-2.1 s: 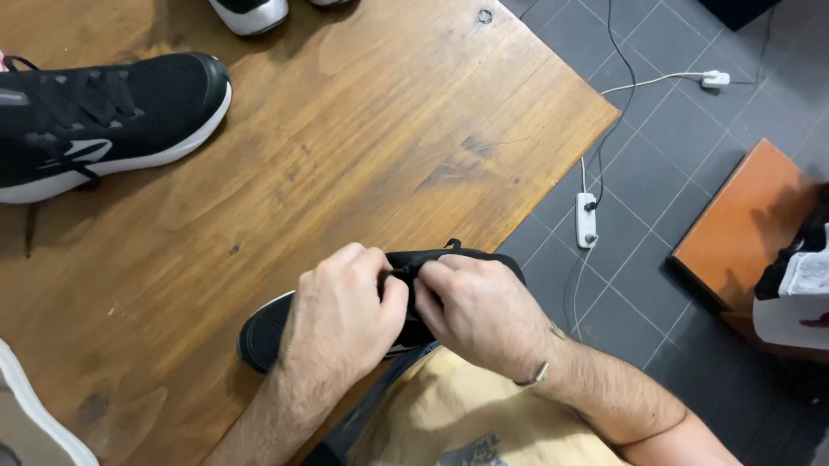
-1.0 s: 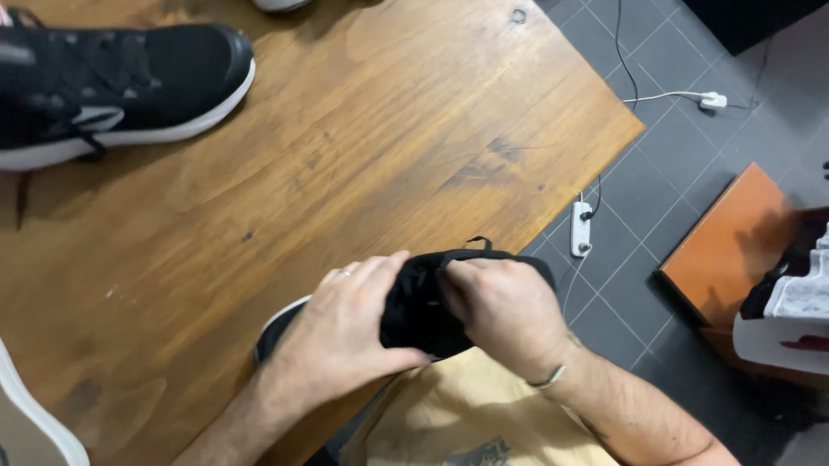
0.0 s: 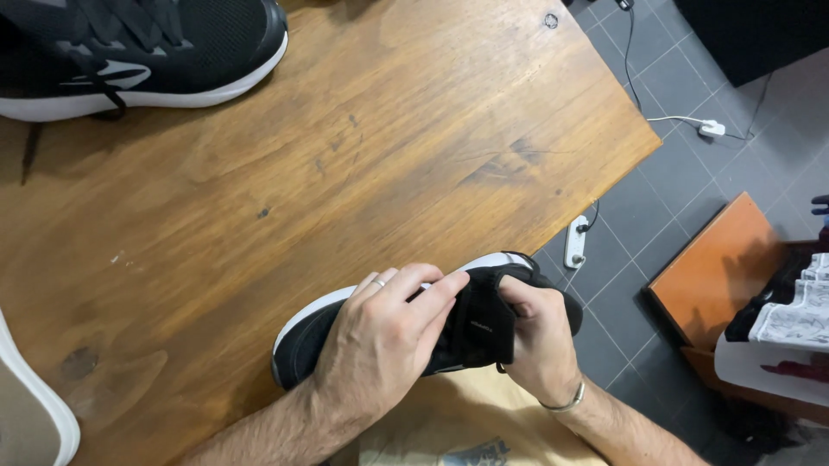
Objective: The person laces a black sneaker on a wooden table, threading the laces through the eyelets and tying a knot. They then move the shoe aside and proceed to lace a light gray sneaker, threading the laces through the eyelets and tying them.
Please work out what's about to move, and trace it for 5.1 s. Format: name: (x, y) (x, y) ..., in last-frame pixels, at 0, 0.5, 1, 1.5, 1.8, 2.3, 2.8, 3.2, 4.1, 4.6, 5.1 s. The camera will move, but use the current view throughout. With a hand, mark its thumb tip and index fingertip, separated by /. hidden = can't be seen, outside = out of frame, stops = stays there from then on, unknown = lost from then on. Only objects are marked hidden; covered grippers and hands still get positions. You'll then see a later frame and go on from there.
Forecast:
black shoelace: (460, 311) (468, 311) (477, 317) (472, 318) (483, 310) (484, 311) (480, 317) (483, 310) (491, 318) (491, 321) (484, 313)
left hand: (448, 299)/(464, 274) (462, 299)/(472, 279) (459, 306)/(477, 285) (450, 322)/(464, 291) (486, 314)/(478, 286) (476, 333)/(481, 286) (454, 303)/(473, 282) (465, 309)/(476, 286) (486, 319)/(486, 299) (483, 319)/(482, 301) (477, 309)/(477, 286)
right hand: (504, 320)/(512, 328) (493, 313)/(474, 309) (490, 320)/(499, 342) (517, 327)/(517, 340) (485, 311)/(494, 322) (488, 307)/(497, 324) (514, 352)/(512, 345) (494, 319)/(528, 340) (495, 324)/(513, 344) (491, 337)/(538, 355) (482, 332)/(493, 319)

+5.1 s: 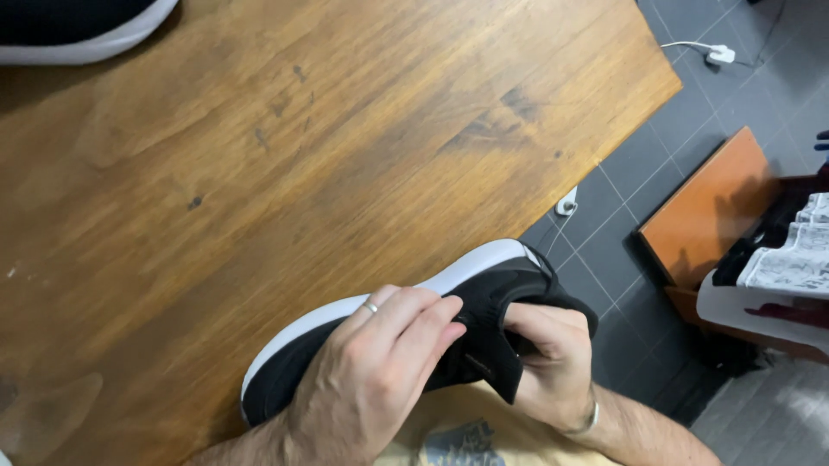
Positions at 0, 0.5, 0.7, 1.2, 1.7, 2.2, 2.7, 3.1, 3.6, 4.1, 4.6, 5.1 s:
black sneaker with white sole: (425, 337) (423, 337) (424, 336) (424, 335) (430, 340) (416, 327) (376, 277) (401, 251) (386, 255) (376, 264) (365, 262) (365, 268)
black shoelace: (469, 321) (475, 320) (476, 320) (471, 313) (478, 318) (416, 304) (562, 275) (551, 250) (523, 260) (392, 222) (380, 212) (385, 216)
left hand: (460, 326)/(460, 298) (462, 328)/(460, 310) (463, 328)/(460, 307) (457, 319)/(457, 303) (465, 320)/(468, 319) (403, 295)/(411, 268) (351, 224)/(350, 202) (488, 286)/(380, 206) (420, 277)/(384, 218) (369, 219)/(369, 193) (362, 213)/(364, 190) (359, 216)/(368, 198)
right hand: (467, 346)/(479, 326) (464, 348)/(507, 352) (476, 332)/(533, 354) (462, 355)/(521, 364) (488, 349)/(475, 350) (482, 313)/(434, 277) (656, 252)/(649, 235) (661, 202)/(653, 187) (540, 269)/(539, 256) (432, 214)/(435, 232) (411, 220)/(399, 211) (404, 224)/(413, 239)

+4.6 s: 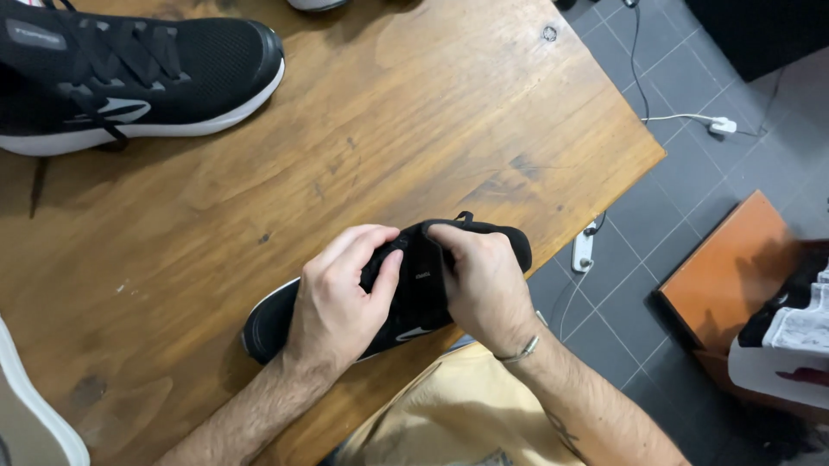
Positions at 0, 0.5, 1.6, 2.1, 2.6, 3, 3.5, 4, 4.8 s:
black sneaker with white sole: (395, 291) (394, 296) (390, 295) (383, 299) (386, 299) (384, 297) (390, 287) (387, 299) (388, 307)
black shoelace: (408, 252) (399, 263) (381, 264) (377, 267) (376, 263) (369, 263) (350, 259) (298, 190) (369, 325)
left hand: (396, 250)/(399, 232) (394, 252)/(402, 238) (409, 263)/(411, 252) (412, 271)/(410, 263) (412, 280)/(416, 263) (411, 276)/(413, 264) (392, 234)/(386, 227) outside/(7, 45) (417, 355)/(402, 261)
right hand: (434, 259)/(424, 251) (428, 262)/(435, 274) (429, 262)/(421, 268) (446, 273)/(436, 277) (458, 291)/(467, 254) (452, 281)/(465, 257) (464, 281)/(441, 220) (462, 269)/(453, 215) (479, 288)/(483, 246)

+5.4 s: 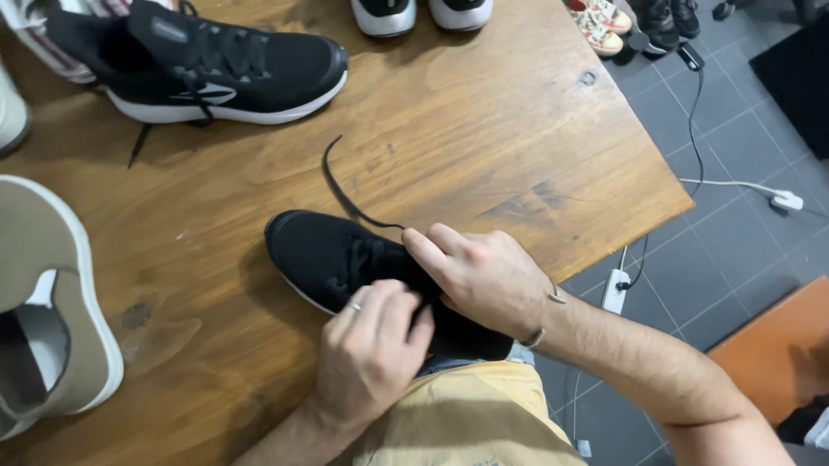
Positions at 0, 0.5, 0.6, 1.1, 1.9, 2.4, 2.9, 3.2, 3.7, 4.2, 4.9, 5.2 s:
black sneaker with white sole: (386, 282) (395, 275) (396, 274) (399, 270) (356, 230) (352, 230) stops
black shoelace: (360, 233) (360, 233) (360, 233) (380, 241) (444, 206) (407, 213) (386, 215) (395, 240) (389, 238) (408, 271) stops
left hand: (423, 302)/(415, 302) (411, 313)/(420, 306) (410, 311)/(420, 309) (418, 319)/(383, 318) (332, 286)/(319, 290) (351, 326)/(345, 364) unknown
right hand: (434, 271)/(409, 237) (461, 283)/(449, 257) (457, 277)/(456, 262) (461, 279)/(435, 250) (600, 150)/(621, 181) (547, 195)/(553, 194) (430, 298)/(448, 305) (442, 320)/(449, 320) (428, 305)/(443, 321) (518, 301)/(526, 329) (494, 334)/(505, 357) (488, 333)/(501, 356)

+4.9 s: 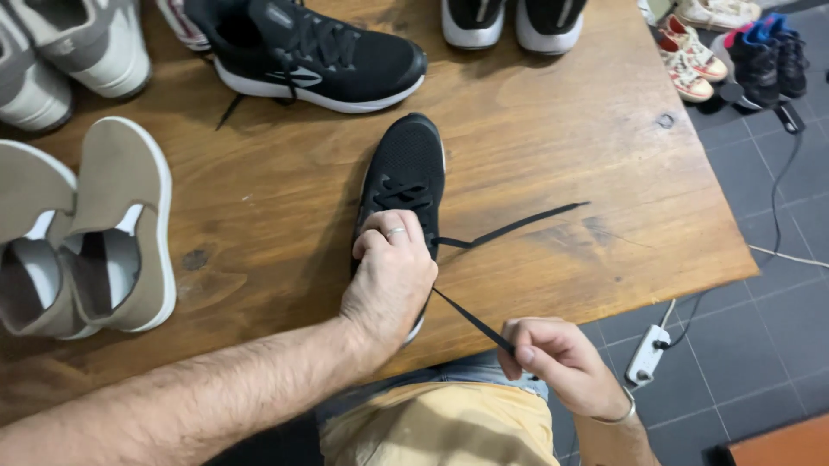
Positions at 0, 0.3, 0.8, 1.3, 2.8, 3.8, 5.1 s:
black shoelace: (460, 272) (456, 268) (454, 267) (452, 263) (449, 282) (425, 306) (400, 299)
left hand: (401, 246)/(381, 232) (384, 249)/(374, 218) (384, 253)/(374, 231) (408, 266)/(407, 264) (416, 357)/(418, 348) (424, 354)/(430, 364) (414, 346)/(408, 343)
right hand: (521, 346)/(527, 373) (514, 345)/(522, 371) (511, 337)/(517, 362) (483, 328)/(478, 324) (484, 357)/(482, 352) (462, 380)/(463, 367) (419, 339)/(419, 327)

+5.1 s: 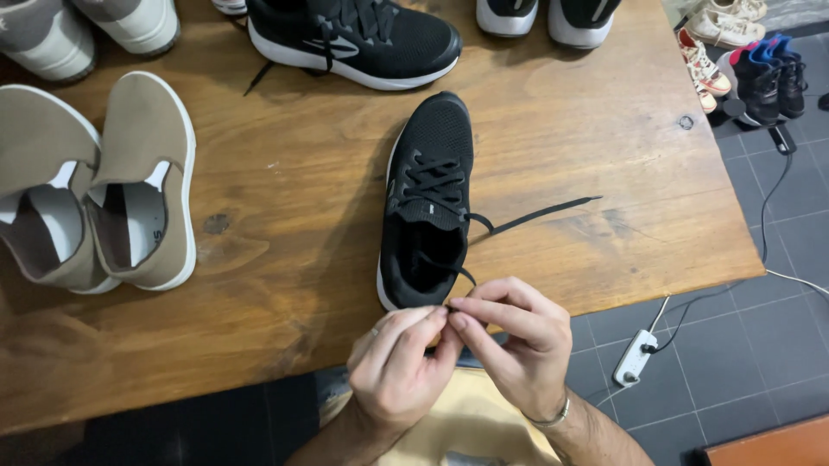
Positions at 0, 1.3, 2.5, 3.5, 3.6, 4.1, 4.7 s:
black sneaker with white sole: (427, 203) (417, 219) (408, 210) (414, 212) (411, 210) (404, 217) (404, 217)
black shoelace: (456, 265) (440, 212) (439, 211) (438, 214) (436, 211) (434, 218) (435, 221)
left hand: (453, 318)/(446, 316) (429, 275)/(413, 243) (416, 259)/(414, 244) (412, 254)/(413, 246) (414, 254)/(412, 245) (414, 259)/(409, 249) (417, 266)/(412, 255)
right hand: (454, 314)/(454, 302) (463, 266)/(468, 269) (466, 271)/(471, 274) (464, 272)/(470, 278) (463, 269)/(469, 276) (464, 272)/(479, 275) (472, 275)/(483, 275)

